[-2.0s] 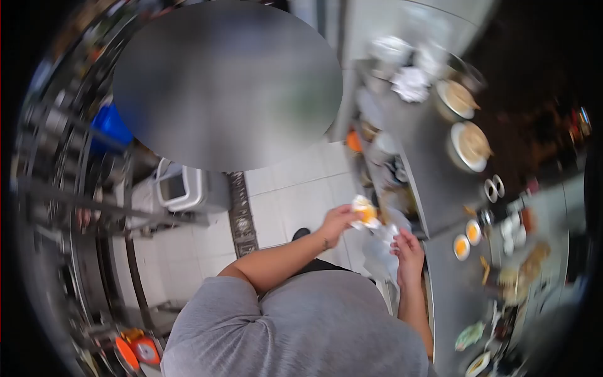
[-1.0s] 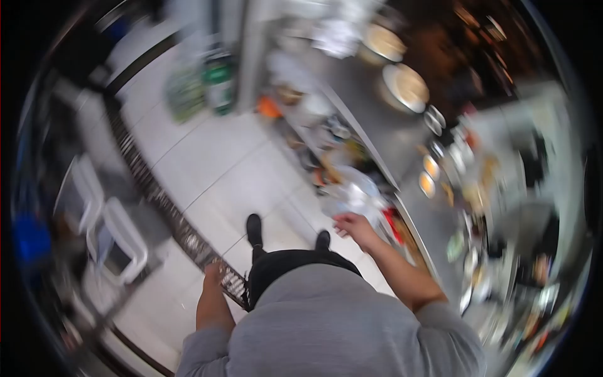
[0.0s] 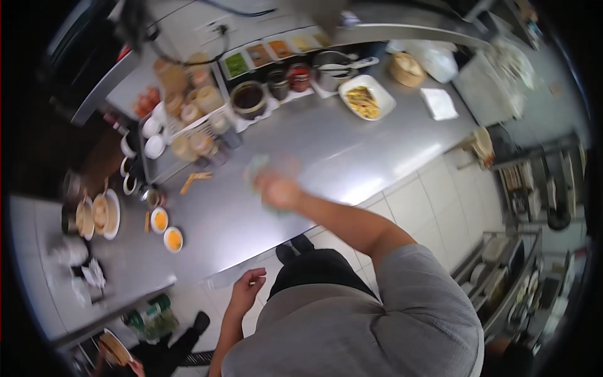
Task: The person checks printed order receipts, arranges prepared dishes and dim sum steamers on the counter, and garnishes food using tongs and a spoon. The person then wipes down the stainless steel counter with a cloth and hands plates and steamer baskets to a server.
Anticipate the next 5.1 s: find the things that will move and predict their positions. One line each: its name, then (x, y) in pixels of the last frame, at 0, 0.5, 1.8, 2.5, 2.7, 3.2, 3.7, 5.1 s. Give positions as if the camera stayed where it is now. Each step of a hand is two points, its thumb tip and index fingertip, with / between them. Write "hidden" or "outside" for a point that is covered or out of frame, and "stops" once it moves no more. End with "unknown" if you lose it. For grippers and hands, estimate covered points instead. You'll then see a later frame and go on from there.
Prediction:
green cleaning cloth: (267, 181) (406, 132) (385, 160) (215, 229) (233, 225) (229, 207) (291, 163) (291, 163)
bamboo steamer of chicken feet on a white plate: (115, 348) (115, 348) (115, 348) (115, 348) (93, 302) (124, 293) (157, 274) (269, 164)
metal tongs: hidden hidden hidden hidden hidden hidden (329, 69) (284, 132)
left hand: (262, 280)/(262, 272) (354, 128)/(344, 122) (373, 111)/(362, 106) (145, 293)/(144, 293) (139, 289)/(140, 289) (146, 304)/(146, 299) (158, 292)/(161, 280) (235, 187)/(229, 178)
right hand: (269, 188)/(261, 180) (403, 136)/(412, 121) (386, 176)/(371, 164) (248, 225)/(231, 221) (270, 214)/(254, 208) (260, 215)/(248, 197) (339, 66)/(337, 61) (299, 129)/(303, 123)

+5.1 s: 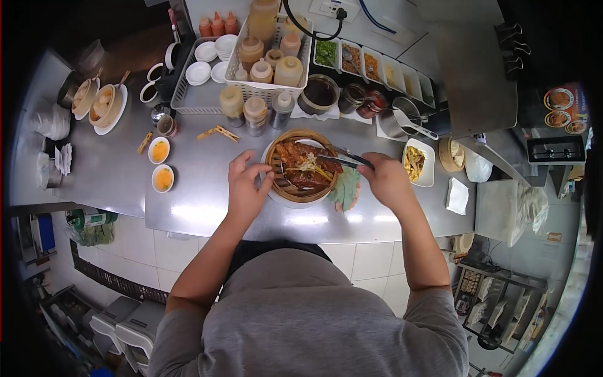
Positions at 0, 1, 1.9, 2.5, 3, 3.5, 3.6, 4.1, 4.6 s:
metal tongs: (345, 158) (335, 167) (299, 167) (332, 157) (349, 162) (340, 167) (343, 166) (344, 156) (331, 155)
left hand: (265, 174)/(264, 163) (230, 193)/(231, 185) stops
right hand: (361, 166)/(366, 162) (351, 175)/(358, 173) (308, 173)/(317, 176) (351, 160)/(359, 157) (363, 167)/(371, 165) (357, 172)/(364, 171) (359, 170)/(365, 169) (358, 160)/(367, 162) (349, 152)/(350, 152)

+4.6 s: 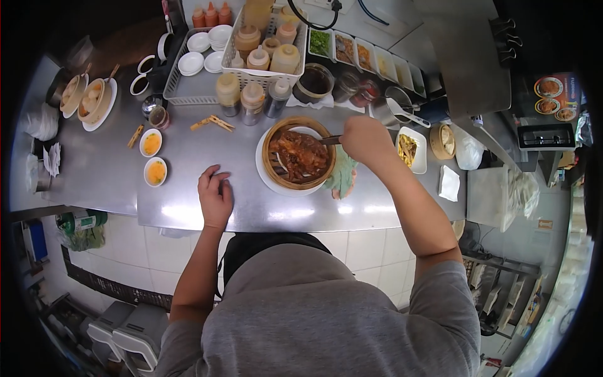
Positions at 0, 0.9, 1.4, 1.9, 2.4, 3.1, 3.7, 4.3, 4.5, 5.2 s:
metal tongs: (331, 140) (313, 144) (304, 169) (289, 147) (382, 122) (301, 169) (294, 150) (307, 174) (309, 175) (319, 154)
right hand: (349, 137)/(349, 137) (329, 151)/(338, 152) (323, 181)/(325, 178) (302, 155)/(311, 153) (391, 134)/(395, 131) (315, 186)/(324, 183) (323, 173)/(320, 159) (328, 196)/(326, 188) (333, 193)/(330, 186) (337, 162)/(345, 159)

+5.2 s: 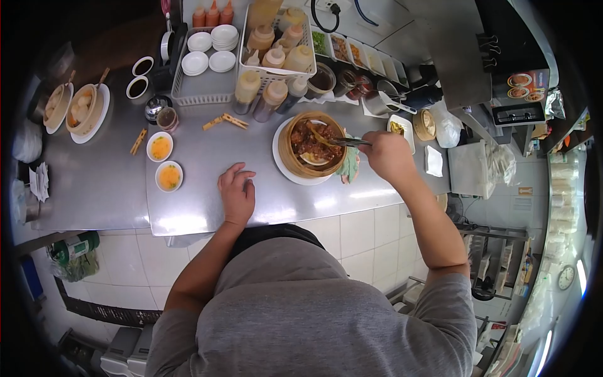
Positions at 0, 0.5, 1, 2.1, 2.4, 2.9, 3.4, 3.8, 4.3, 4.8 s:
bamboo steamer of chicken feet on a white plate: (312, 146) (312, 146) (312, 146) (341, 123) stops
metal tongs: (347, 142) (405, 101) hidden hidden hidden hidden hidden hidden hidden hidden
metal spoon: hidden hidden (375, 85) (380, 94) (386, 96) (367, 103) (386, 82) (358, 81) (368, 83) (377, 103)
left hand: (248, 183)/(252, 176) (252, 181)/(255, 175) (279, 171)/(271, 161) (316, 141)/(306, 135) (305, 143)/(300, 133) (302, 148)/(299, 139) stops
right hand: (364, 148)/(369, 145) (413, 113)/(418, 107) (377, 89)/(385, 81) (415, 90)/(411, 87) (421, 107)/(418, 101) (401, 108)/(400, 108) (391, 83)/(391, 78) (362, 75)/(361, 76) (384, 82)/(380, 83) (398, 104)/(394, 103)

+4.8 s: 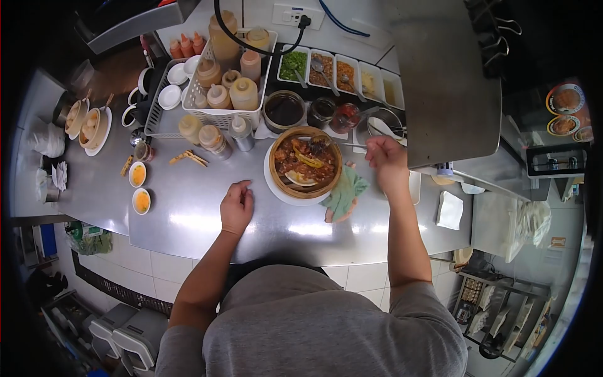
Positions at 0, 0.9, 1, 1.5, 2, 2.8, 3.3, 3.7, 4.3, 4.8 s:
bamboo steamer of chicken feet on a white plate: (304, 164) (304, 165) (300, 169) (236, 218) (196, 237) (90, 223) (82, 196) (85, 170) (92, 151) (92, 151)
metal spoon: (341, 142) (352, 115) hidden hidden hidden hidden hidden hidden hidden hidden
left hand: (249, 192)/(248, 184) (274, 183)/(264, 168) (270, 188)/(261, 173) (196, 216)/(206, 215) (158, 229)/(173, 226) (75, 224)/(84, 224) (68, 194)/(76, 196) (70, 164)/(77, 169) (68, 154)/(76, 151) unknown
right hand: (372, 143)/(368, 142) (359, 107)/(362, 102) (341, 114)/(349, 103) (277, 202)/(273, 203) (228, 237)/(240, 225) (94, 214)/(112, 201) (86, 189)/(104, 182) (88, 166)/(107, 163) (94, 182)/(106, 176) (154, 222)/(150, 226)

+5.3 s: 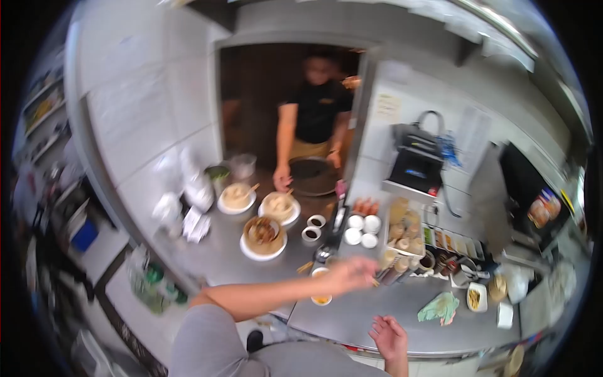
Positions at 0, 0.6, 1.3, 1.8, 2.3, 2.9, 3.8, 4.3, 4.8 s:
green cleaning cloth: (439, 308) (439, 308) (439, 308) (439, 308) (439, 308) (438, 305) (400, 305) stops
left hand: (365, 276)/(372, 263) (265, 334)/(262, 329) (311, 337)/(309, 329) (166, 368)/(145, 370) outside (278, 375)/(270, 369) outside outside outside
right hand: (392, 323)/(385, 318) (281, 337)/(265, 338) (366, 314)/(354, 307) (412, 303)/(404, 300) (414, 308)/(406, 306) (435, 294)/(447, 290) (388, 307)/(393, 295) stops

